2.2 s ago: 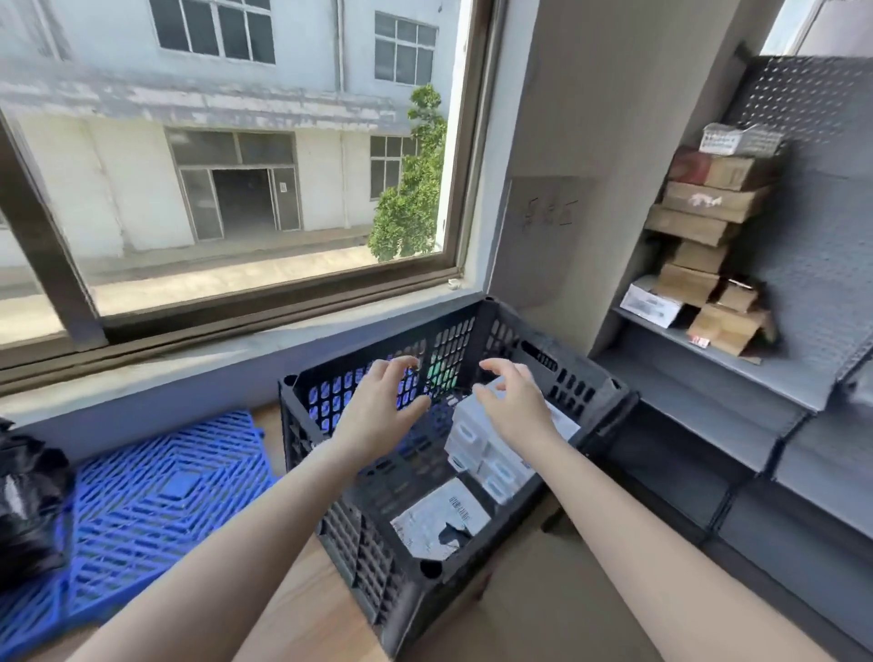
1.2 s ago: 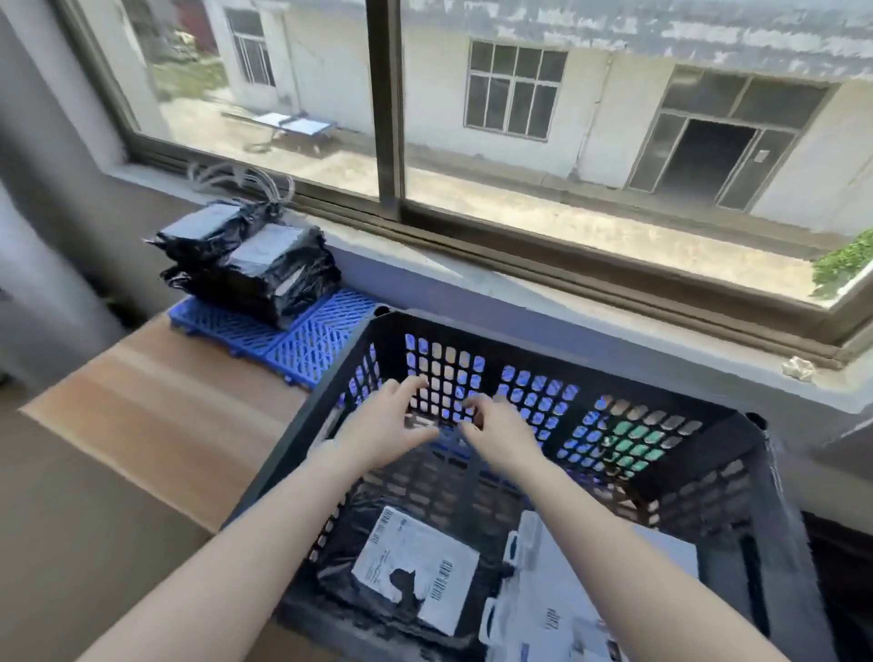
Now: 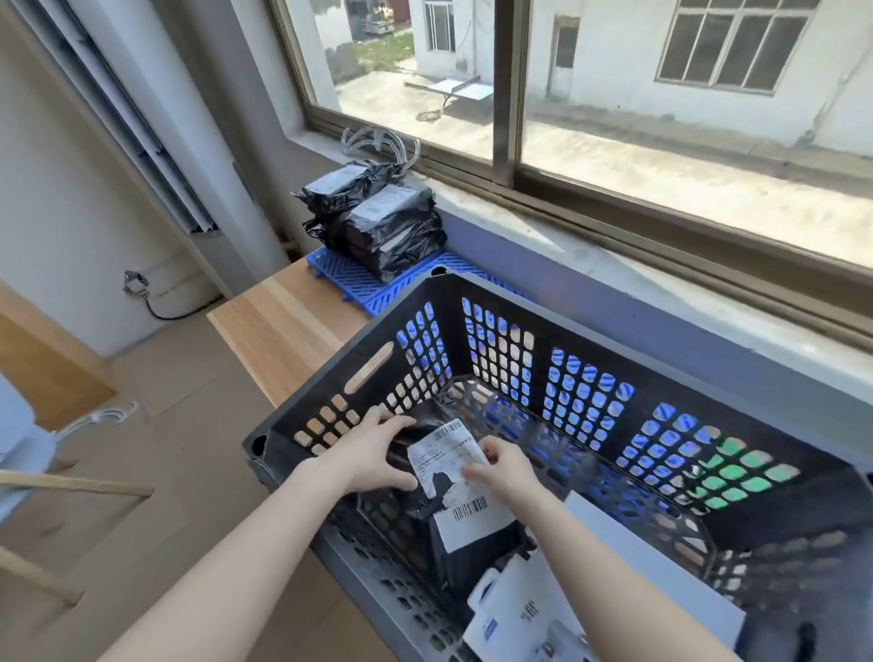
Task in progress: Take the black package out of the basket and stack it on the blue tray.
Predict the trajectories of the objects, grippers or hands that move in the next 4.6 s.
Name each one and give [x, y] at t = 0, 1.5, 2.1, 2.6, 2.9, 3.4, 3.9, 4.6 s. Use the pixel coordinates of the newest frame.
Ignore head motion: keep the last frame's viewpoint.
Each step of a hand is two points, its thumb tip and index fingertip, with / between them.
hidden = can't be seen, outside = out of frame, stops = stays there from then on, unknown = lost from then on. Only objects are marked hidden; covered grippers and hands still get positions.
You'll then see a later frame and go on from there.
black package with torn white label: [457, 494] [246, 243] [330, 204] [362, 187] [377, 189] [388, 201] [392, 205] [397, 207]
left hand: [417, 482]/[416, 415] [210, 268]/[170, 194] [285, 215]/[286, 170] [316, 203]/[334, 169] [335, 198]/[349, 166] [343, 207]/[359, 179] [333, 197]/[340, 179] [333, 209]/[346, 186]
right hand: [465, 469]/[482, 467] [241, 261]/[242, 210] [308, 205]/[339, 176] [338, 193]/[362, 158] [350, 192]/[375, 163] [358, 203]/[383, 177] [356, 201]/[384, 181] [351, 199]/[379, 182]

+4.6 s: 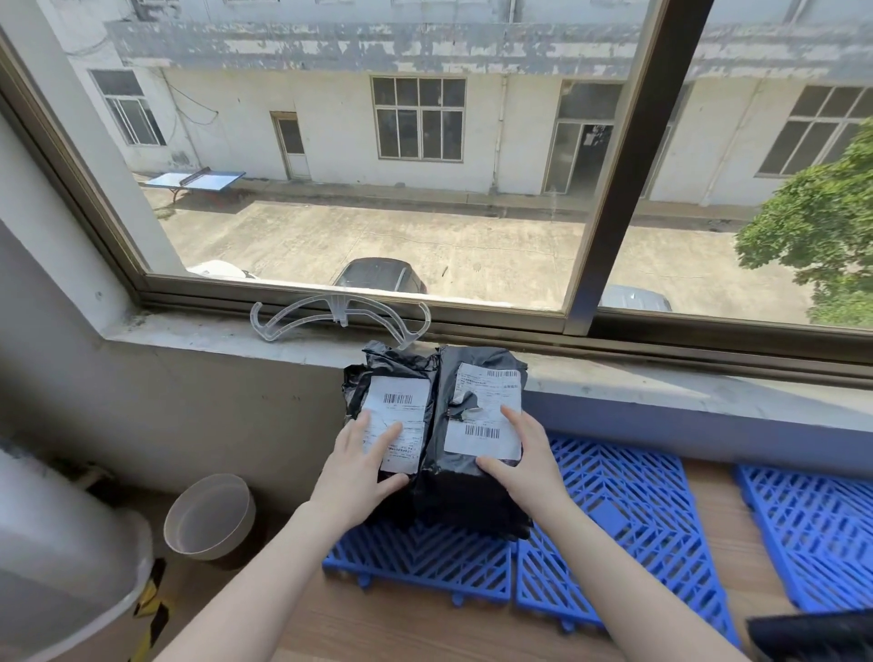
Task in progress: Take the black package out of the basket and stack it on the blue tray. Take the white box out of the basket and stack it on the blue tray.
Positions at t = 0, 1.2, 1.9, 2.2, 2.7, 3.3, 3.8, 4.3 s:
black package with torn white label: [477, 415] [463, 403] stops
plain white box: hidden outside outside outside outside outside outside [738, 555]
left hand: [405, 472]/[397, 419] outside outside outside outside outside outside [747, 633]/[737, 549]
right hand: [479, 458]/[501, 407] outside outside outside outside outside outside [790, 606]/[777, 538]

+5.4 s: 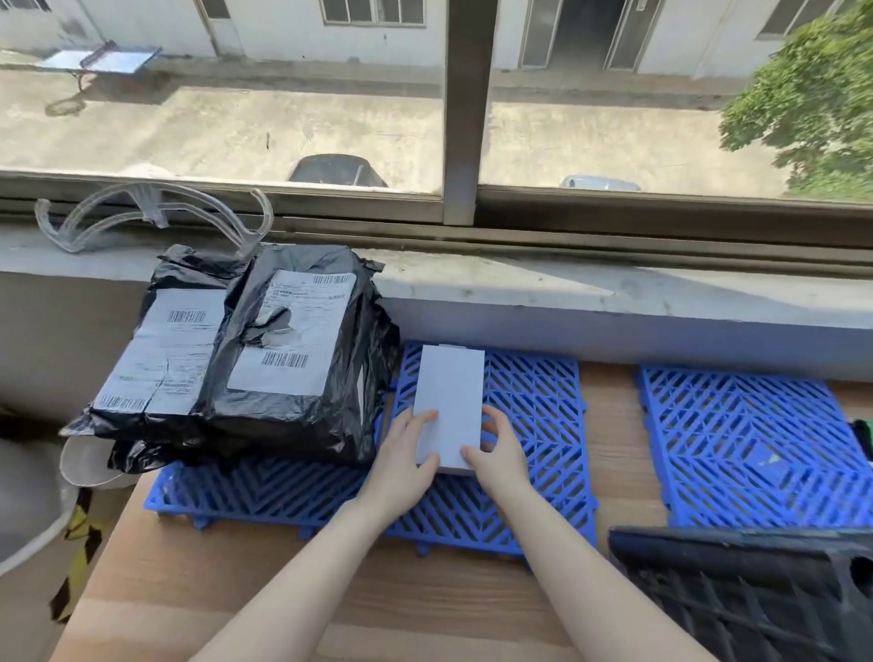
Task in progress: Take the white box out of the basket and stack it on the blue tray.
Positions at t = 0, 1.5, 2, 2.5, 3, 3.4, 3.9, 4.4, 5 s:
plain white box: [449, 407] [534, 447] stops
plain white box: outside outside outside outside outside outside outside [503, 394] [464, 400]
left hand: [435, 447]/[433, 406] outside outside outside outside outside outside [469, 433]/[460, 347] [451, 443]/[449, 386]
right hand: [465, 447]/[481, 407] outside outside outside outside outside outside [559, 473]/[562, 430] [492, 457]/[502, 429]

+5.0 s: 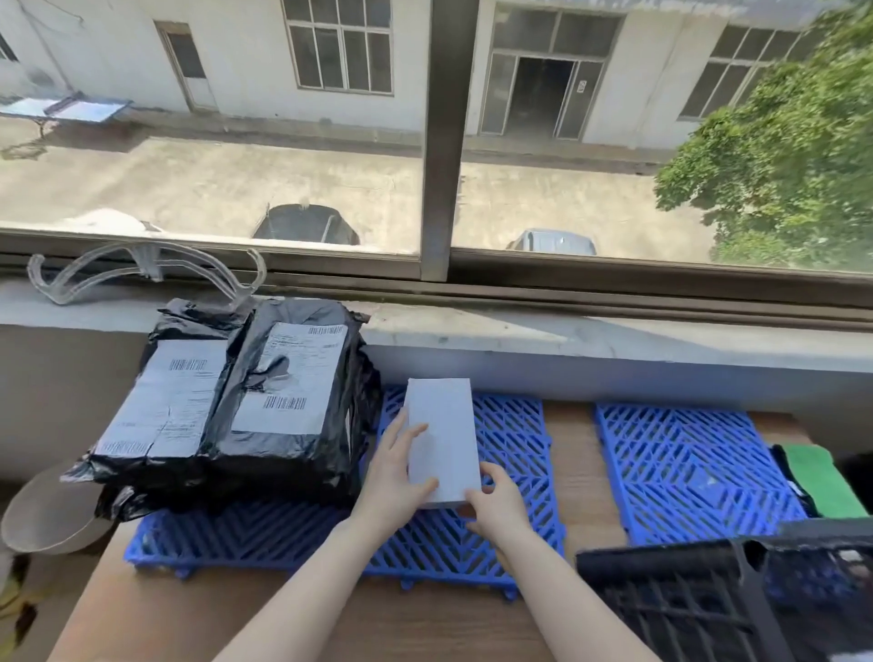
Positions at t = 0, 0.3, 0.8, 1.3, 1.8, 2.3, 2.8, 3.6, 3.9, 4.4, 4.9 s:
plain white box: [442, 437] [436, 426] [441, 422] [435, 424] [455, 450] stops
left hand: [433, 476]/[430, 424] [420, 454]/[417, 412] [436, 460]/[417, 414] [441, 465]/[410, 421] [439, 404]/[426, 372] outside outside outside/[852, 617] outside/[816, 593] outside outside
right hand: [470, 488]/[477, 462] [459, 472]/[468, 450] [455, 476]/[465, 446] [459, 471]/[462, 435] [514, 410]/[515, 377] outside outside outside outside outside outside

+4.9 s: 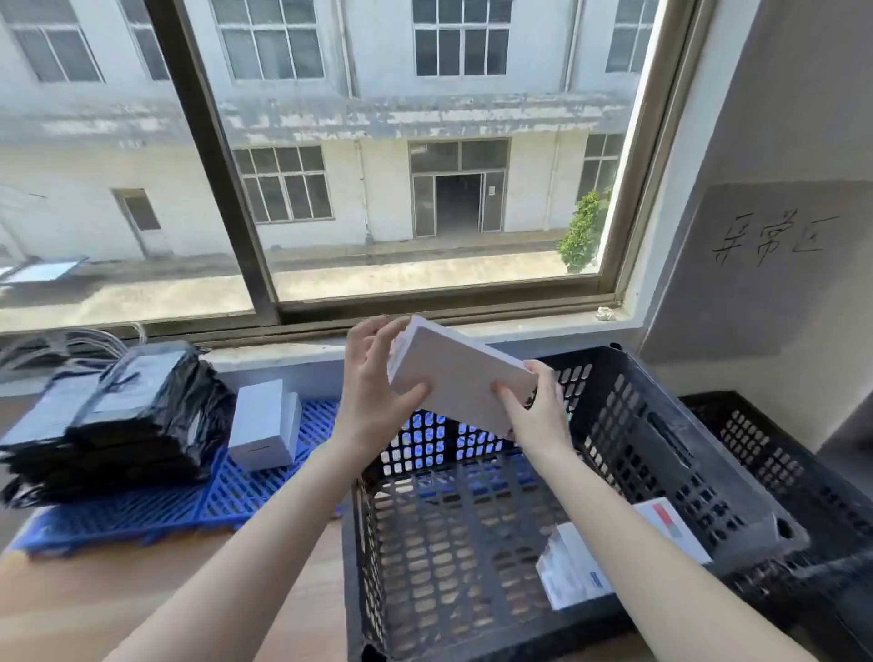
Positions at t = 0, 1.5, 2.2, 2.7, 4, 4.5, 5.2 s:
plain white box: [461, 377] [254, 406] [250, 397] [260, 395] stops
white box with printed product picture: [621, 549] [621, 549] [621, 549] [621, 549] [621, 549] [621, 549] [593, 546]
left hand: [428, 384]/[411, 320] [248, 407]/[248, 379] [243, 414]/[228, 386] [254, 410]/[232, 378] [455, 403]/[448, 380] [595, 535]/[579, 487] [555, 532]/[564, 507]
right hand: [496, 380]/[521, 360] [271, 417]/[281, 422] [262, 409]/[278, 398] [272, 408]/[290, 399] [517, 406]/[521, 410] [595, 522]/[589, 476] [594, 539]/[574, 510]

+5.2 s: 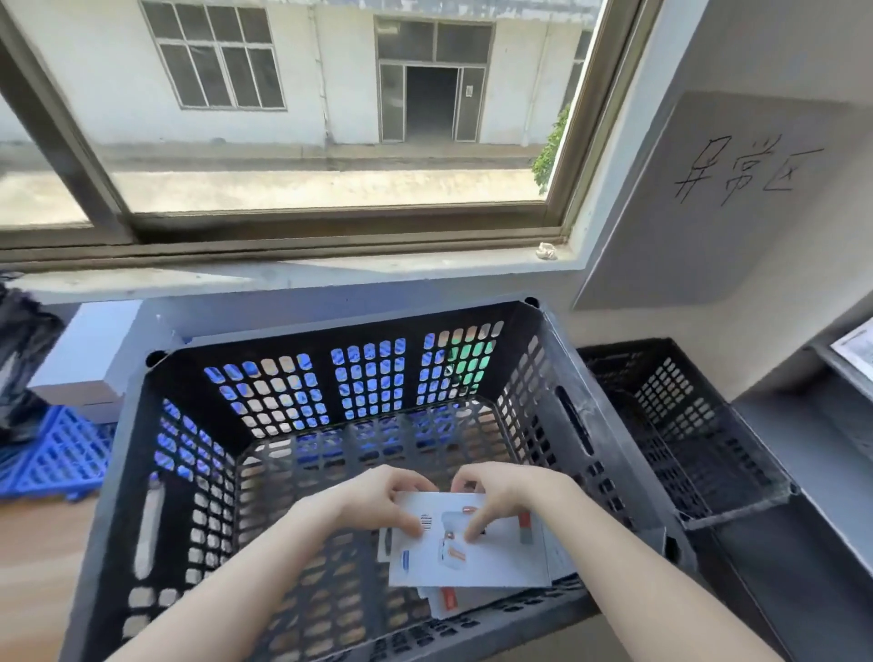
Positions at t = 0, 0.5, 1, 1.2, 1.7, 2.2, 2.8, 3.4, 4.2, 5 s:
white box with printed product picture: [468, 541] [439, 457] [404, 363] [358, 320] [203, 246] [161, 264] [186, 224] [269, 254] [315, 328] [314, 334]
left hand: [424, 528]/[442, 496] [366, 400]/[339, 365] [387, 397]/[351, 339] [341, 353]/[307, 293] [214, 333]/[189, 228] [166, 356]/[144, 243] [185, 270]/[177, 219] [260, 284]/[267, 252] [307, 353]/[320, 328] [314, 345]/[322, 328]
right hand: [467, 538]/[455, 496] [440, 446]/[441, 412] [422, 358]/[433, 331] [387, 343]/[400, 291] [253, 278]/[288, 230] [212, 295]/[244, 244] [231, 266]/[262, 220] [256, 277]/[305, 243] [310, 341]/[327, 310] [311, 309]/[325, 293]

